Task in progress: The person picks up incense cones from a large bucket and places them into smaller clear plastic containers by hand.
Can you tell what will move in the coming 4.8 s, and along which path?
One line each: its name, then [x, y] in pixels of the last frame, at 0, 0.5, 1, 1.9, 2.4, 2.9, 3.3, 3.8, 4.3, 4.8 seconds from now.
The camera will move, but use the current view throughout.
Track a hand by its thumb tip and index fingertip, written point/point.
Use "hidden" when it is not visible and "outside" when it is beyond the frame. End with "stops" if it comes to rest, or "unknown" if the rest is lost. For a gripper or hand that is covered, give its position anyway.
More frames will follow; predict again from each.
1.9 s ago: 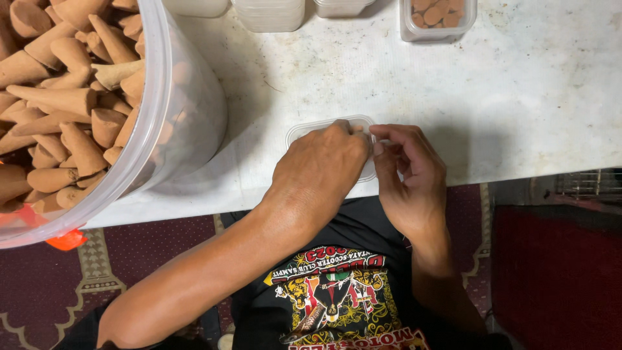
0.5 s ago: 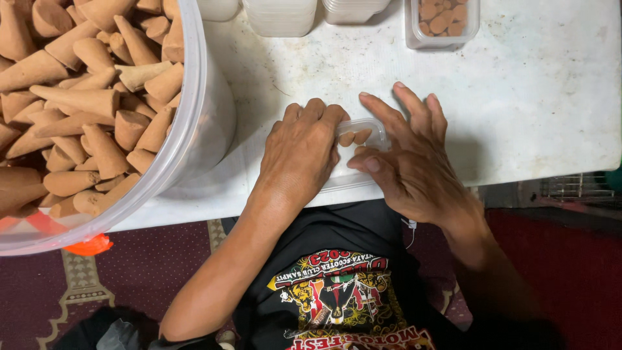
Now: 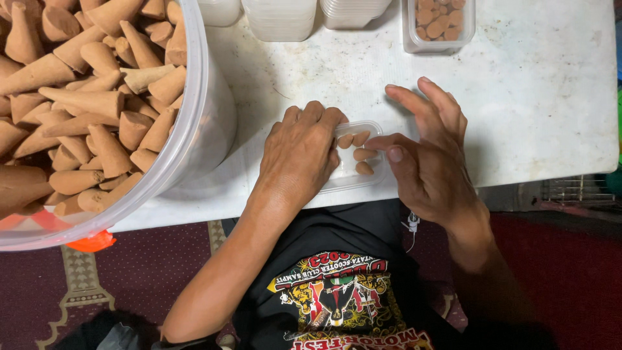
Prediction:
left hand: [325, 147]/[336, 129] [334, 145]/[334, 132] [340, 160]/[342, 125] [309, 159]/[317, 148] [256, 255]/[287, 213] outside outside outside outside outside
right hand: [398, 149]/[363, 147] [383, 172]/[364, 180] [375, 157]/[353, 159] [342, 163]/[351, 168] [324, 148]/[317, 144] [28, 115]/outside outside [125, 57]/[166, 71] [91, 61]/[90, 98] [18, 30]/[38, 21]

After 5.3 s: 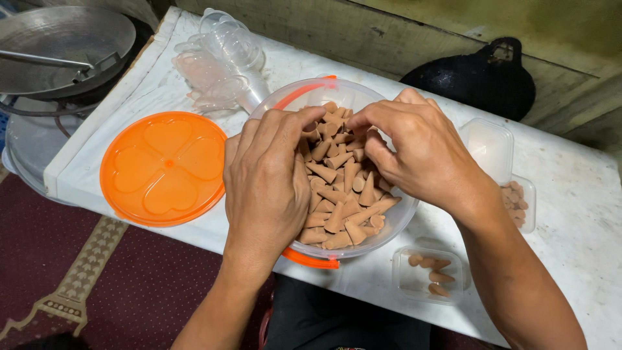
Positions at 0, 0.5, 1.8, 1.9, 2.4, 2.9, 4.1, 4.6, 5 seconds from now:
brown incense cone: hidden hidden hidden hidden hidden hidden [471, 184] [424, 167] [412, 202]
left hand: [290, 156]/[321, 112] [294, 154]/[321, 110] [319, 153]/[336, 129] [318, 154]/[337, 131] [318, 158]/[341, 136] [278, 134]/[308, 109] [402, 227]/[423, 189] [369, 169]/[374, 155] [411, 211]/[413, 198]
right hand: [375, 134]/[357, 134] [329, 156]/[325, 149] [375, 157]/[363, 145] [373, 144]/[367, 130] [378, 148]/[373, 153] [353, 194]/[336, 174] [452, 195]/[459, 168] [407, 174]/[412, 150] [424, 202]/[422, 177]

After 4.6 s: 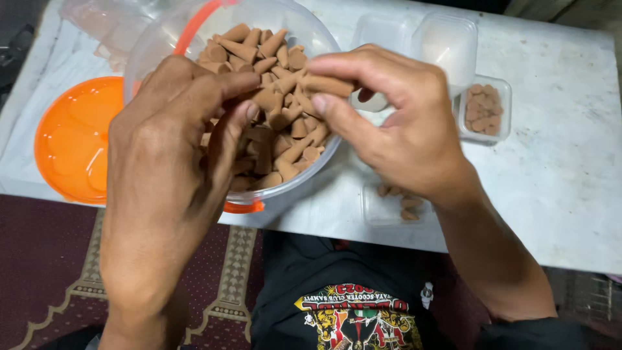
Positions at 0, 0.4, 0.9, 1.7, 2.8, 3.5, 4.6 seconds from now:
small clear plastic container: [397, 202] [397, 202] [394, 203] [391, 204] [383, 204] [383, 203] [395, 203]
brown incense cone: [328, 86] [293, 129] [444, 164] hidden [375, 189] [374, 189] hidden
left hand: [246, 100]/[254, 80] [295, 141]/[300, 125] [420, 190]/[423, 175] [363, 182]/[372, 168] [365, 182]/[372, 167] [365, 182]/[373, 167] [363, 216]/[372, 193]
right hand: [309, 99]/[308, 66] [331, 129]/[321, 97] [438, 167]/[442, 147] [383, 187]/[376, 191] [374, 195]/[375, 161] [371, 196]/[374, 160] [401, 166]/[397, 156]

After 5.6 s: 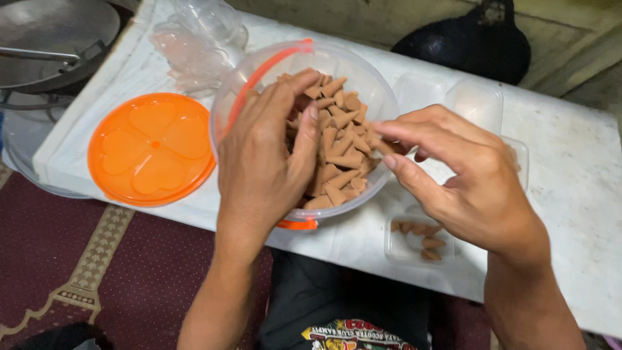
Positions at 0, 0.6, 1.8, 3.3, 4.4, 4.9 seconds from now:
brown incense cone: [383, 147] [436, 224] [398, 227] [386, 230] stops
left hand: [310, 109]/[315, 76] [431, 233]/[454, 227] [405, 259]/[404, 211] [285, 115]/[311, 77] [282, 134]/[316, 65] [226, 106]/[240, 45]
right hand: [385, 155]/[376, 128] [446, 234]/[443, 222] [404, 238]/[407, 234] [349, 143]/[341, 136] [377, 102]/[358, 88] [366, 103]/[359, 115]

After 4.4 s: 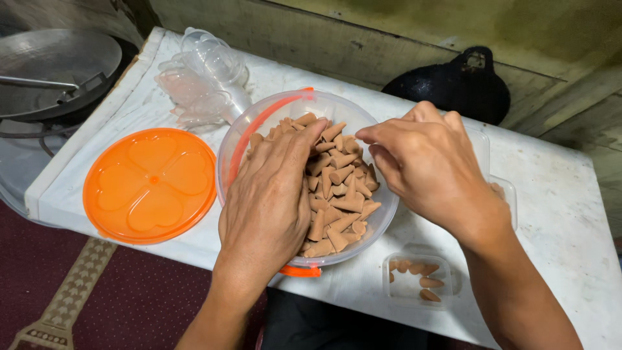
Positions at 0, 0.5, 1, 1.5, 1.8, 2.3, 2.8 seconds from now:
brown incense cone: hidden hidden hidden hidden hidden [340, 157] [308, 179]
left hand: [290, 184]/[323, 123] [238, 160]/[256, 107] [249, 168]/[272, 105] [258, 166]/[278, 107] [266, 168]/[288, 109] [278, 156]/[299, 119] [212, 156]/[231, 133]
right hand: [378, 152]/[359, 138] [367, 151]/[360, 161] [352, 138]/[341, 140] [372, 164]/[359, 147] [359, 148]/[342, 135] [343, 155]/[321, 142] [314, 193]/[322, 178]

